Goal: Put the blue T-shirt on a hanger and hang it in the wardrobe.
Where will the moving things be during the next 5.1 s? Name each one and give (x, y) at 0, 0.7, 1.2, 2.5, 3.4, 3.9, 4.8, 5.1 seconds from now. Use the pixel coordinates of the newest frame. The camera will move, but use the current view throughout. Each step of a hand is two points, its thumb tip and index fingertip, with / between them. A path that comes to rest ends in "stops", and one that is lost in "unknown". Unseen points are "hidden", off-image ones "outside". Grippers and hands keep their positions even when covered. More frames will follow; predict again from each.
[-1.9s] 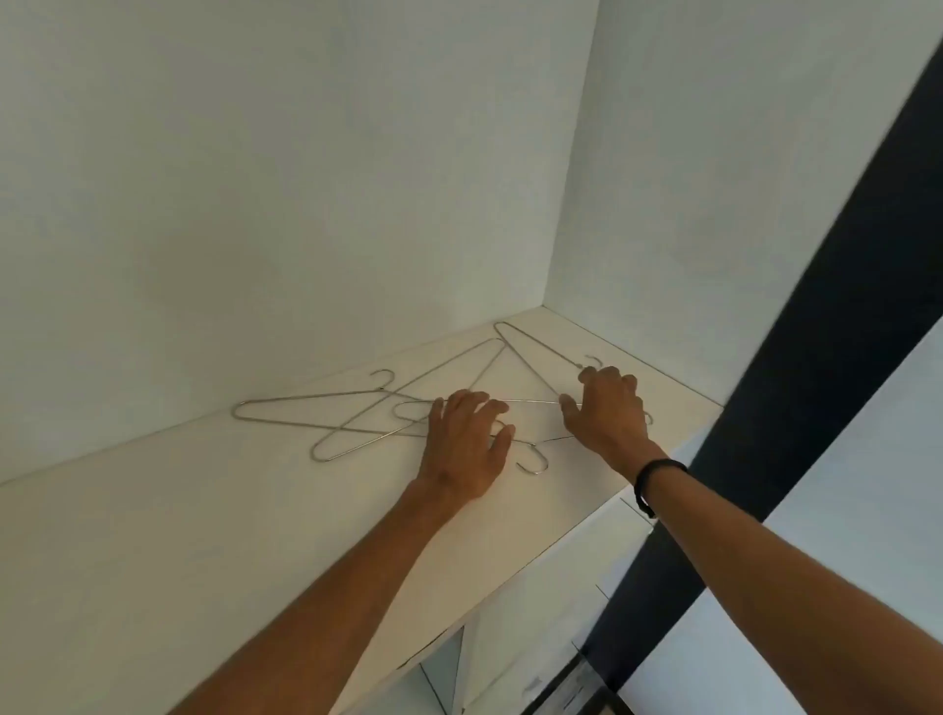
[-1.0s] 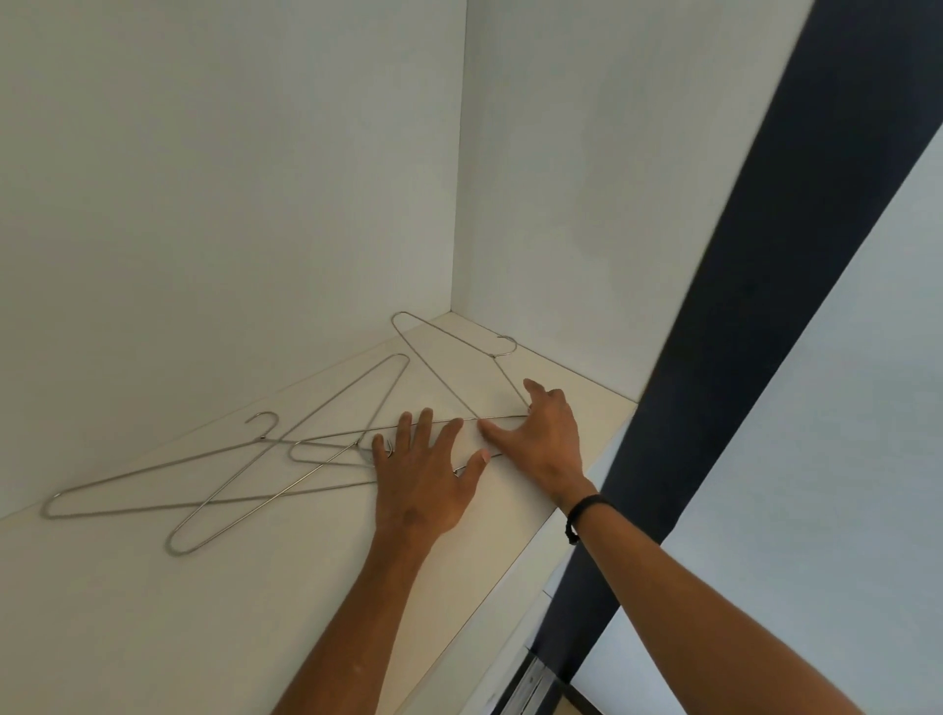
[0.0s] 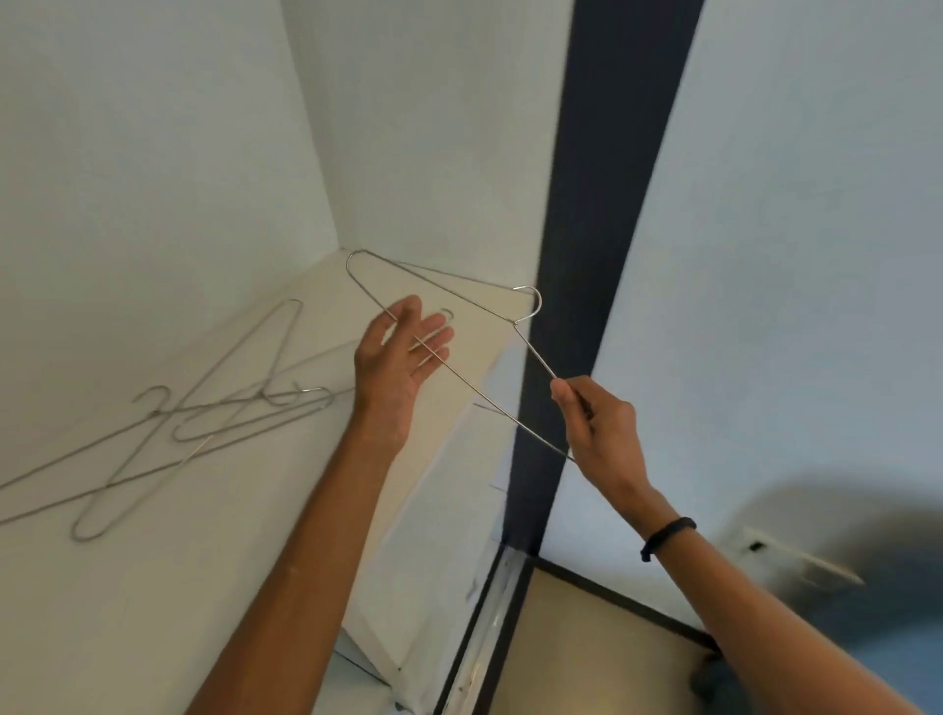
wire hanger: (474, 346) (832, 670) outside outside outside outside outside outside
left hand: (420, 309)/(420, 305) (714, 539)/(745, 562) outside outside outside outside unknown
right hand: (556, 390)/(554, 406) outside outside outside outside outside outside unknown

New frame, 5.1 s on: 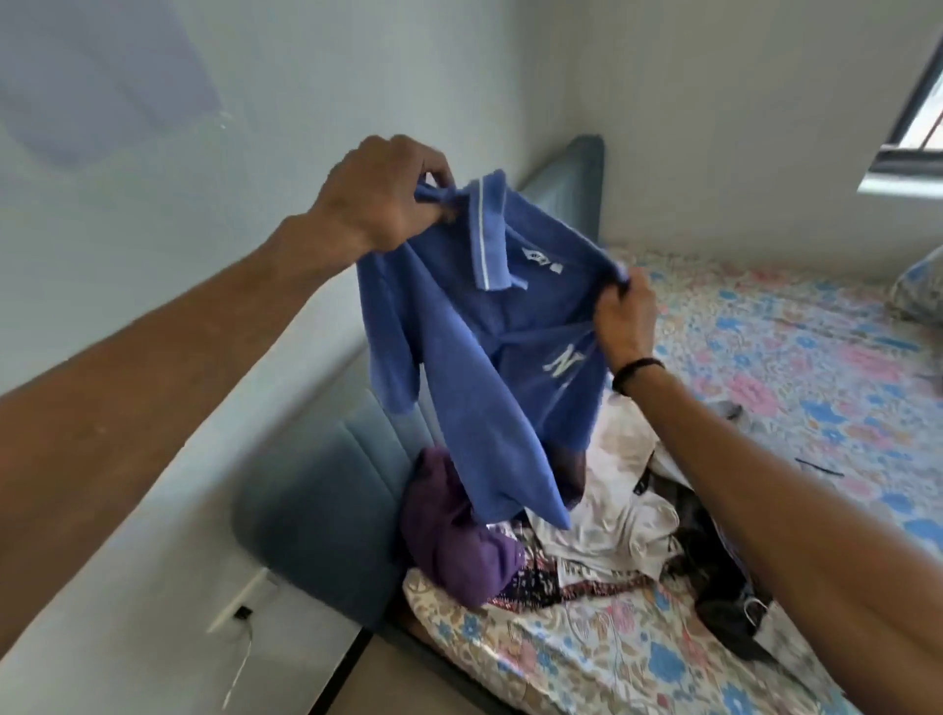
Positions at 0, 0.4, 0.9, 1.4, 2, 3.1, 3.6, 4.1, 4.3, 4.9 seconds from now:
blue NY polo T-shirt: (494, 354) (413, 392) (557, 680) (580, 578) (584, 531) (588, 539) (584, 559) (583, 552) (585, 562) (589, 561)
left hand: (461, 211)/(450, 200) (205, 261)/(159, 271) (240, 603)/(213, 593) (498, 447)/(486, 457) (491, 458)/(494, 447) (488, 685)/(486, 652) (545, 689)/(548, 673) (517, 671)/(533, 660) outside/(513, 713) (465, 670)/(455, 688)
right hand: (614, 288)/(601, 288) (582, 373)/(628, 320) (836, 663)/(812, 623) (669, 466)/(692, 474) (713, 474)/(709, 467) outside/(729, 707) outside/(655, 698) (706, 705)/(693, 692) outside outside

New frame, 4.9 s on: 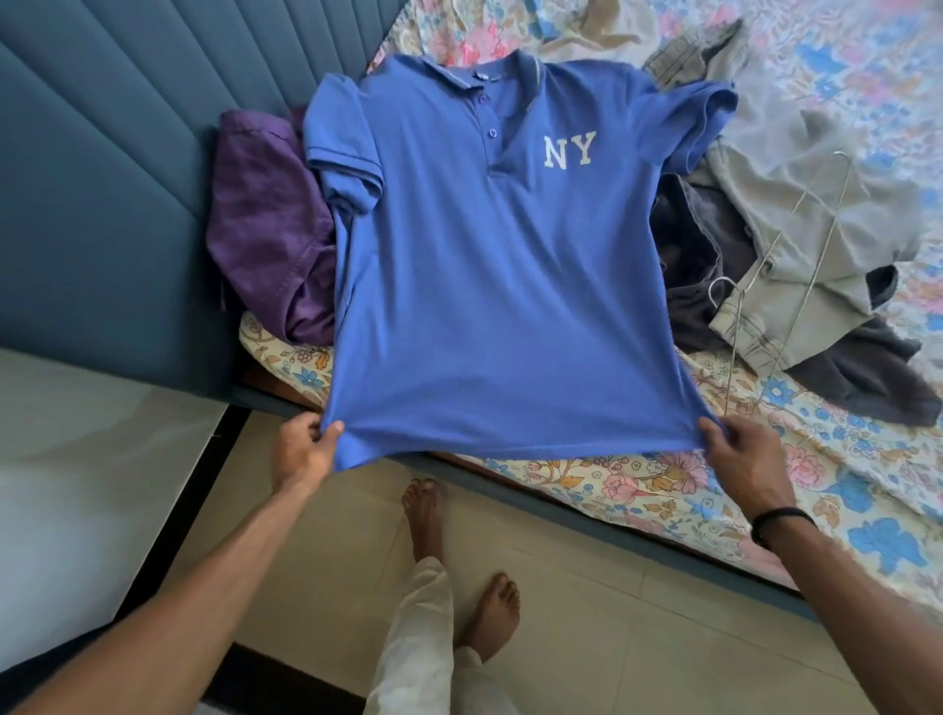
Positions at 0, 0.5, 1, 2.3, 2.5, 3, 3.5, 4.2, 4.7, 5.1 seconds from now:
wire hanger: (781, 283) (781, 283) (781, 283) (769, 299) (763, 297) (678, 218) (406, 190) (494, 212) (514, 195) (523, 186)
blue NY polo T-shirt: (508, 265) (518, 391) (519, 302) (519, 302) (519, 302) (519, 302) (519, 302) (512, 306) (502, 274) (499, 275)
left hand: (344, 423)/(331, 444) (330, 579)/(320, 590) (418, 241)/(361, 196) (745, 325)/(728, 318) (744, 313)/(718, 314) (652, 199)/(660, 201) (339, 100)/(371, 143) (428, 194)/(438, 189) (398, 158)/(415, 165) (374, 173)/(380, 155)
right hand: (702, 422)/(700, 449) (736, 567)/(738, 604) (614, 213)/(620, 208) (809, 228)/(826, 225) (823, 243)/(825, 245) (701, 143)/(704, 123) (405, 80)/(417, 108) (504, 111)/(515, 130) (507, 96)/(532, 116) (524, 89)/(547, 105)

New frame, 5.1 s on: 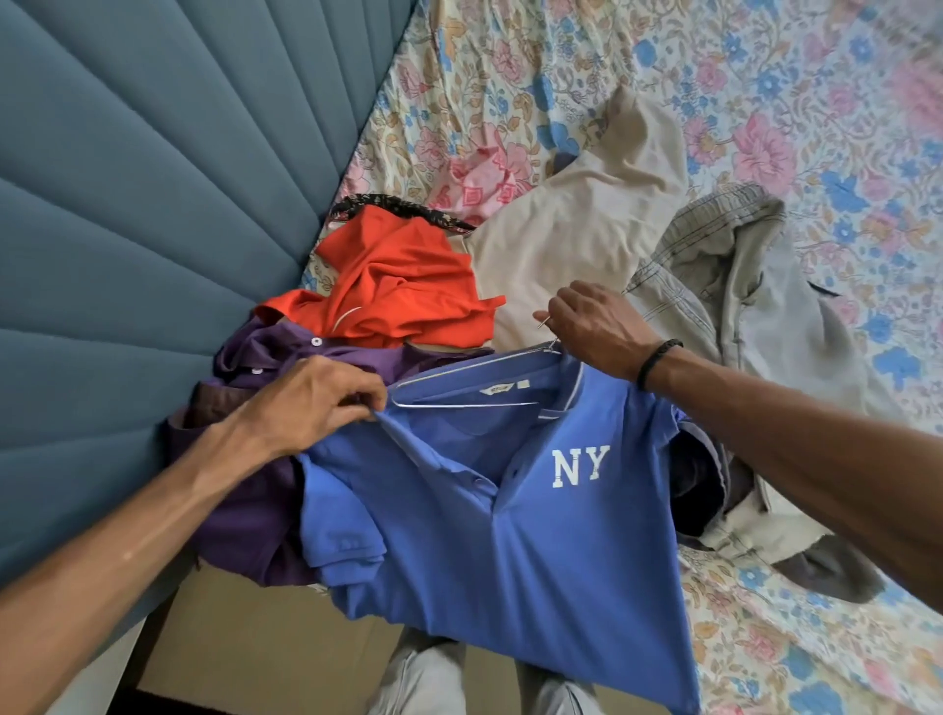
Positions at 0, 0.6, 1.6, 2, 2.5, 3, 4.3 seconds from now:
wire hanger: (530, 376) (497, 368) stops
blue NY polo T-shirt: (508, 523) (523, 515) (524, 504) (515, 505) stops
left hand: (370, 417)/(378, 409) (438, 380)/(443, 361) (531, 397)/(530, 406) (516, 418)/(518, 429) (500, 468)/(497, 462) (503, 478)/(503, 474) (504, 470)/(493, 451)
right hand: (542, 302)/(566, 316) (502, 309)/(524, 306) (512, 462)/(528, 457) (491, 478)/(510, 477) (516, 471)/(513, 475) (512, 477)/(509, 474) (521, 466)/(514, 477)

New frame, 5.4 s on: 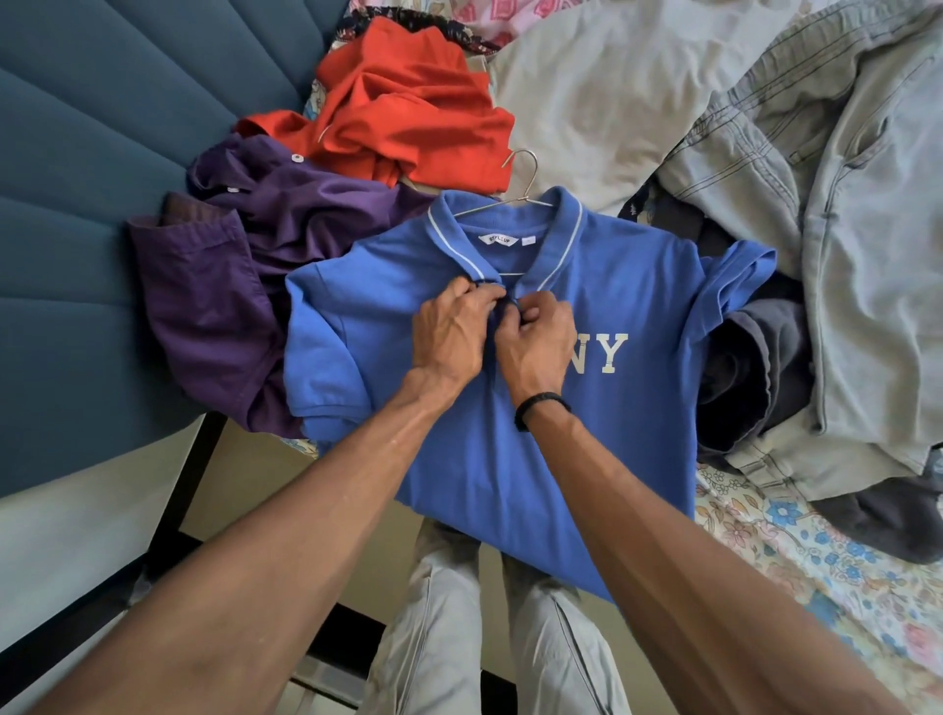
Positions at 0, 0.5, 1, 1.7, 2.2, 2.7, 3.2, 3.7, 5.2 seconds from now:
wire hanger: (513, 229) (513, 229) (513, 229) (513, 229) (513, 229) (513, 229) (520, 234) (471, 477) hidden
blue NY polo T-shirt: (516, 391) (520, 400) (516, 399) (514, 399) (513, 407) (512, 406) (505, 421) outside hidden
left hand: (491, 302)/(498, 289) (501, 300)/(498, 296) (501, 303)/(500, 294) (502, 298)/(505, 294) (497, 288)/(500, 289) (403, 253)/(390, 227) (398, 256)/(350, 246) (276, 567)/(223, 352) unknown
right hand: (518, 308)/(517, 316) (525, 309)/(526, 310) (513, 311)/(512, 310) (510, 310)/(509, 308) (508, 309)/(503, 304) (550, 214)/(551, 206) (553, 197)/(559, 195) (530, 483)/(736, 499) unknown

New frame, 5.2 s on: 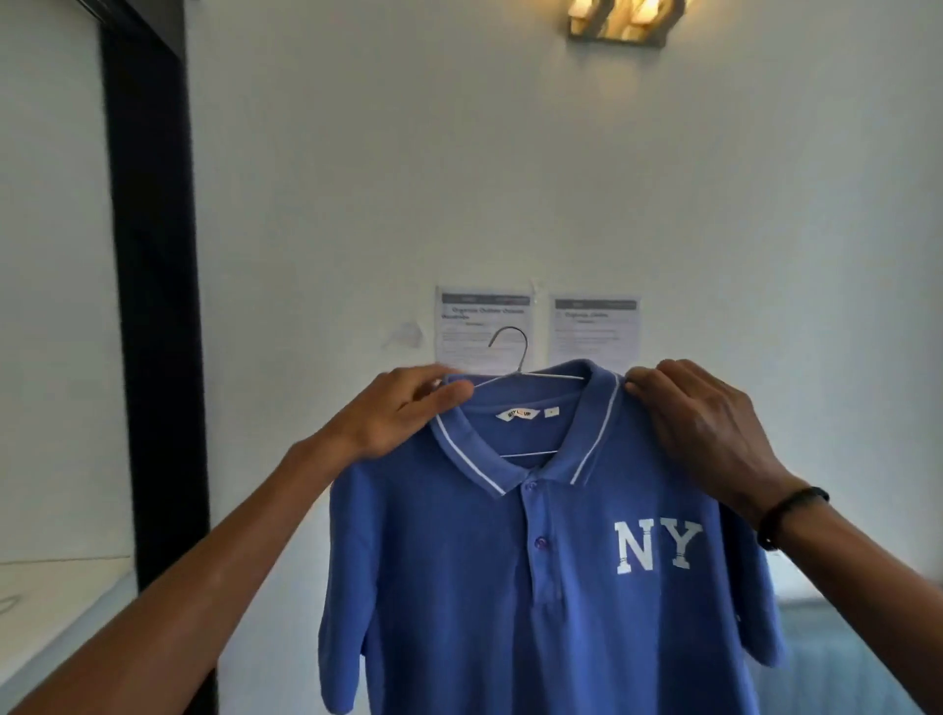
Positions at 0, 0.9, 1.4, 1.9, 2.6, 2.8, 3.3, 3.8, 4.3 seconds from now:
wire hanger: (523, 401) (8, 126) outside outside outside outside outside outside hidden
blue NY polo T-shirt: (545, 568) (70, 265) outside (29, 181) (12, 170) (4, 187) outside (10, 249) outside
left hand: (469, 380)/(458, 398) outside outside outside outside outside (78, 214)/(43, 225) (46, 229)/(46, 234) outside
right hand: (649, 389)/(641, 380) (148, 164)/(130, 142) outside (30, 33)/(50, 44) (11, 31)/(27, 36) (11, 49)/(26, 58) (97, 183)/(100, 174) (49, 194)/(60, 195) (73, 328)/(92, 316)

